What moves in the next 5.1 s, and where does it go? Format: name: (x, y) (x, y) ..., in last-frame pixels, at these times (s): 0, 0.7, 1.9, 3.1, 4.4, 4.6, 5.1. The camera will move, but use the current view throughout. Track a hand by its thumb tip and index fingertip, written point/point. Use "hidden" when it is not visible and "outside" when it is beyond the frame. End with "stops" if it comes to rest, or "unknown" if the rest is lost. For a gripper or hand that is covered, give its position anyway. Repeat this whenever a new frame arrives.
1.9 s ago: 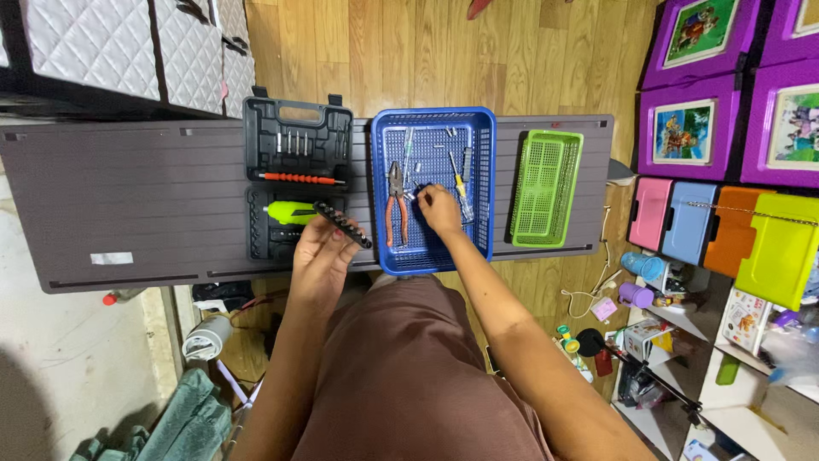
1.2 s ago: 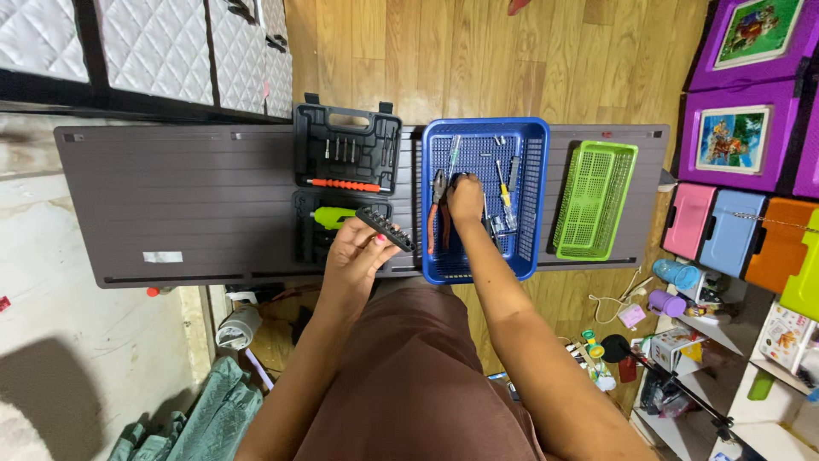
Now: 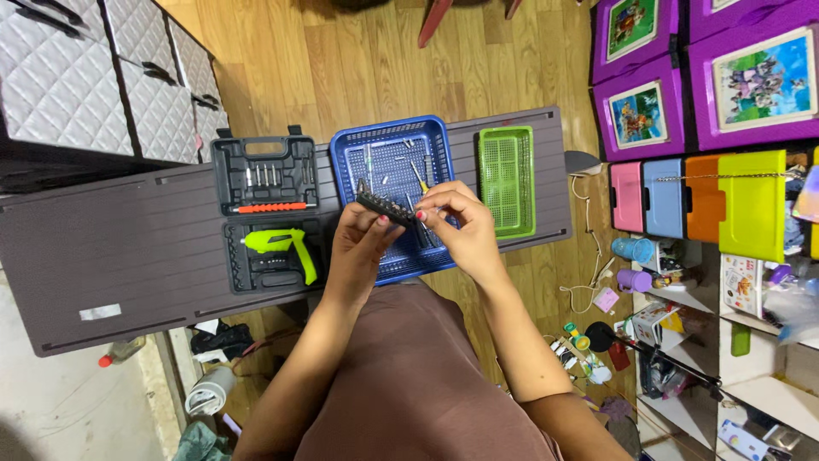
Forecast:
black bit holder strip full of bits: (386, 210) (407, 219) (355, 215) (294, 217) (263, 215) (276, 213) (322, 214)
small silver screwdriver bit: hidden hidden hidden hidden hidden (396, 199) (415, 212)
left hand: (383, 217)/(380, 211) (405, 228)/(398, 223) (357, 222)/(348, 211) (296, 224)/(282, 206) (269, 221)/(258, 208) (280, 223)/(265, 207) (324, 222)/(313, 208)
right hand: (420, 215)/(421, 208) (439, 229)/(440, 221) (454, 219)/(448, 207) (384, 206)/(380, 202) (391, 201)/(390, 196) (400, 201)/(402, 198) (421, 215)/(419, 210)

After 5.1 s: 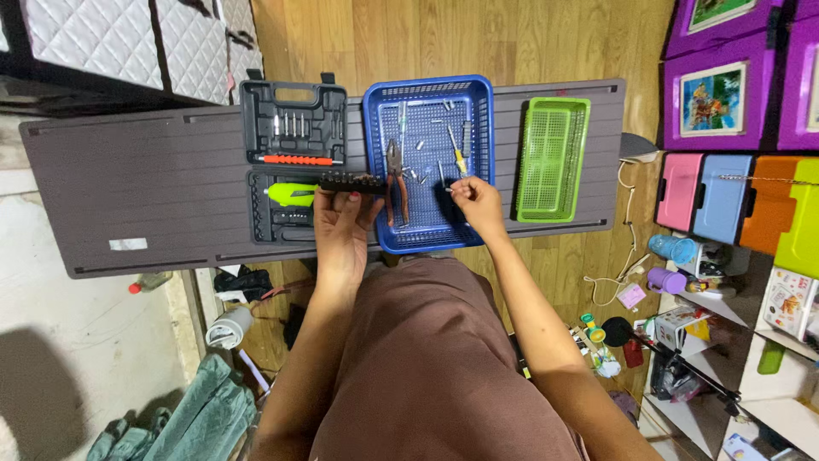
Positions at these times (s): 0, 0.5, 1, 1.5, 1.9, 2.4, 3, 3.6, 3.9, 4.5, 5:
black bit holder strip full of bits: (352, 184) (411, 197) (426, 216) (424, 212) (432, 225) (425, 235) (382, 250) (280, 230) (284, 232) (286, 226) (286, 224)
small silver screwdriver bit: (449, 190) (467, 204) (464, 219) hidden hidden hidden hidden hidden hidden hidden hidden
left hand: (354, 194)/(343, 177) (408, 206)/(400, 187) (426, 219)/(418, 203) (422, 219)/(412, 202) (404, 240)/(400, 227) (405, 245)/(391, 211) (361, 265)/(361, 236) (264, 238)/(260, 227) (269, 234)/(266, 228) (272, 226)/(272, 225) (274, 223)/(269, 220)
right hand: (455, 193)/(454, 188) (481, 205)/(490, 187) (470, 224)/(483, 202) (460, 227)/(461, 213) (459, 227)/(459, 214) (454, 235)/(455, 225) (411, 246)/(397, 223) (304, 234)/(301, 226) (301, 236)/(303, 230) (300, 232)/(301, 229) (304, 226)/(304, 224)

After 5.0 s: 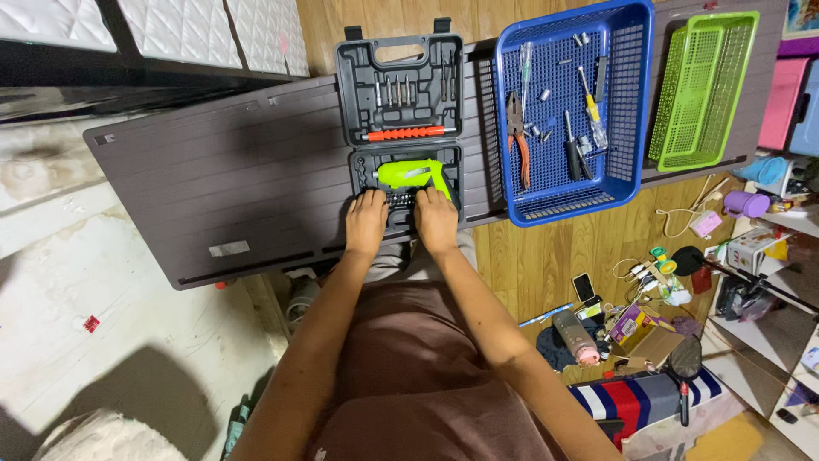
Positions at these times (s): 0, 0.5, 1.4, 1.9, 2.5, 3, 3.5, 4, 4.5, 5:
black bit holder strip full of bits: (401, 204) (400, 200) (419, 213) stops
mostly empty black bit holder strip: (599, 79) (599, 79) (599, 79) (599, 79) (599, 79) (599, 79) (598, 77) (598, 74) (725, 141) (732, 190)
left hand: (387, 204)/(382, 202) (390, 205)/(381, 196) (455, 214)/(459, 202) (545, 206)/(546, 190) (562, 214)/(561, 199) (573, 212)/(575, 198) (569, 209)/(561, 197) (593, 186)/(590, 172) (723, 159)/(709, 122) (705, 172)/(705, 158)
right hand: (420, 204)/(421, 202) (421, 200)/(423, 197) (632, 222)/(636, 217) (775, 209)/(777, 203) (710, 185)/(711, 176) (630, 103)/(625, 93) (596, 82)/(585, 69) (607, 76)/(604, 74) (740, 140)/(703, 166) (732, 236)/(763, 214)

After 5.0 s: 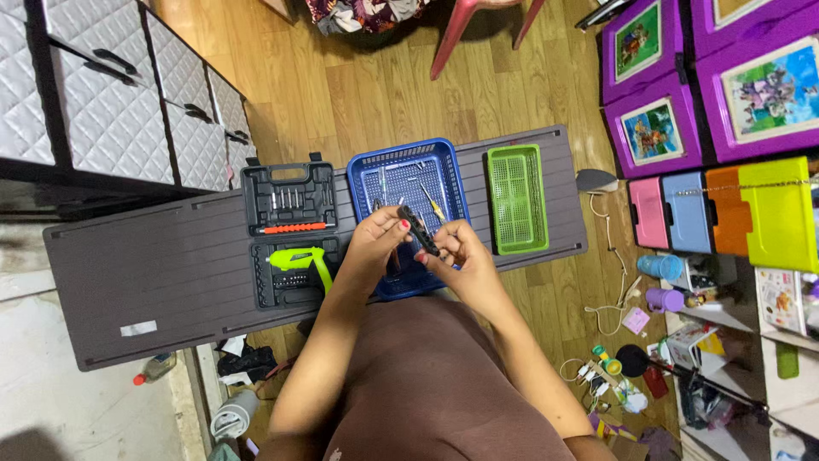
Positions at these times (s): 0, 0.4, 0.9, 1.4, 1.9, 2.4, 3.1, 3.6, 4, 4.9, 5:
mostly empty black bit holder strip: (418, 230) (420, 239) (421, 247) (440, 257) (436, 260) (432, 240) (420, 238) (415, 225) (409, 235) (406, 219) (404, 219)
left hand: (408, 222)/(413, 214) (413, 230)/(420, 221) (421, 238)/(425, 225) (429, 251)/(435, 232) (422, 245)/(434, 229) (414, 230)/(422, 214) (416, 250)/(408, 214) (419, 261)/(404, 192) (420, 266)/(409, 207) (405, 231)/(405, 221) (404, 230)/(405, 221)
right hand: (424, 260)/(434, 243) (437, 248)/(439, 233) (441, 234)/(444, 229) (451, 238)/(451, 231) (442, 237)/(437, 232) (445, 232)/(436, 221) (432, 250)/(431, 245) (436, 246)/(429, 230) (429, 254)/(430, 233) (420, 243)/(444, 223) (419, 245)/(441, 227)

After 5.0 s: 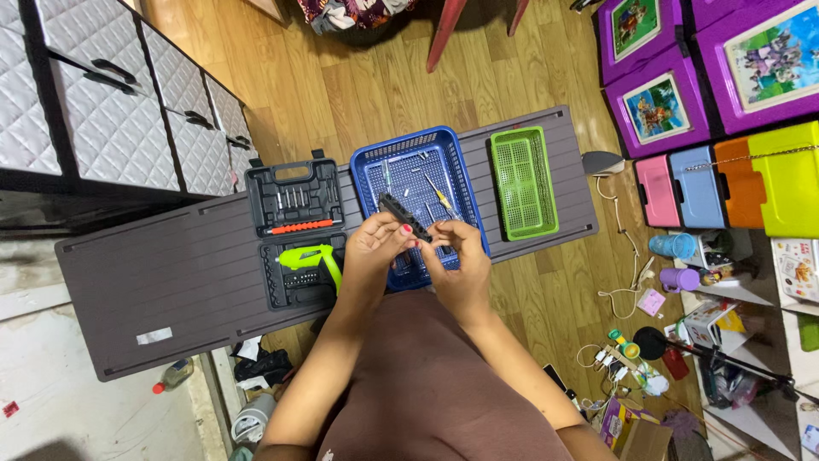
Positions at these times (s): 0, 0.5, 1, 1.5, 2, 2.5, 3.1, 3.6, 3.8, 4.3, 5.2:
mostly empty black bit holder strip: (406, 218) (379, 228) (368, 202) (377, 195) (397, 210) (424, 241) (426, 245) (413, 237) (416, 242) (424, 237) (427, 230)
small silver screwdriver bit: hidden hidden hidden hidden (419, 171) (432, 214) (433, 227) (431, 228) (433, 227) (434, 222) (436, 213)
left hand: (406, 228)/(406, 220) (379, 229)/(380, 220) (373, 208)/(372, 198) (377, 198)/(379, 189) (403, 223)/(389, 185) (424, 253)/(425, 206) (432, 270)/(422, 216) (415, 250)/(405, 212) (418, 253)/(408, 215) (429, 256)/(416, 214) (430, 249)/(414, 218)
right hand: (421, 242)/(443, 223) (425, 234)/(431, 214) (430, 167)/(424, 161) (421, 169)/(418, 163) (429, 173)/(428, 169) (443, 216)/(446, 210) (439, 233)/(443, 232) (454, 235)/(450, 216) (443, 231)/(444, 215) (443, 225)/(441, 218) (445, 214)/(440, 213)

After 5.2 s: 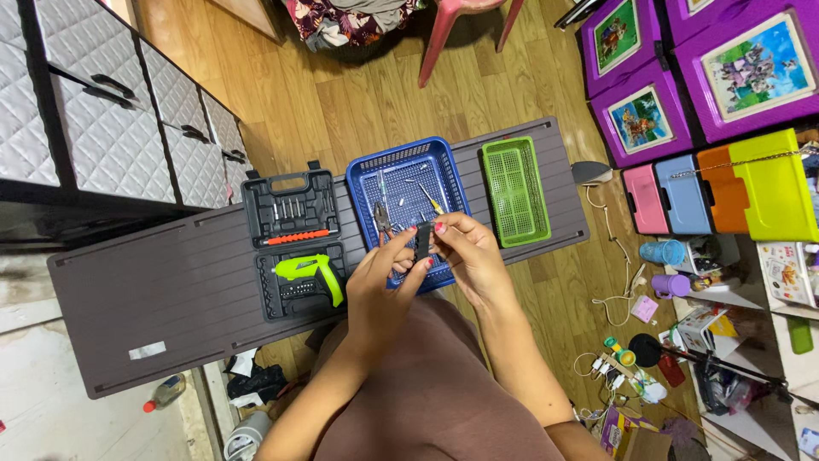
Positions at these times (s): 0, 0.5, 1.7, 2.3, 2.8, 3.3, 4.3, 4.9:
mostly empty black bit holder strip: (424, 242) (398, 237) (342, 242) (354, 227) (389, 241) (395, 247) stops
small silver screwdriver bit: hidden hidden hidden (416, 209) (410, 226) stops
left hand: (427, 262)/(411, 230) (402, 248)/(390, 213) (339, 253)/(336, 228) (355, 233)/(356, 215) (382, 239)/(389, 230) (389, 247)/(382, 224) (393, 250)/(388, 231) (392, 248)/(388, 230)
right hand: (442, 227)/(437, 226) (459, 206)/(447, 206) (412, 232)/(414, 229) (425, 210)/(425, 204) (423, 226)/(427, 208) (418, 231)/(439, 211) (412, 235)/(434, 212) (415, 232)/(414, 226)

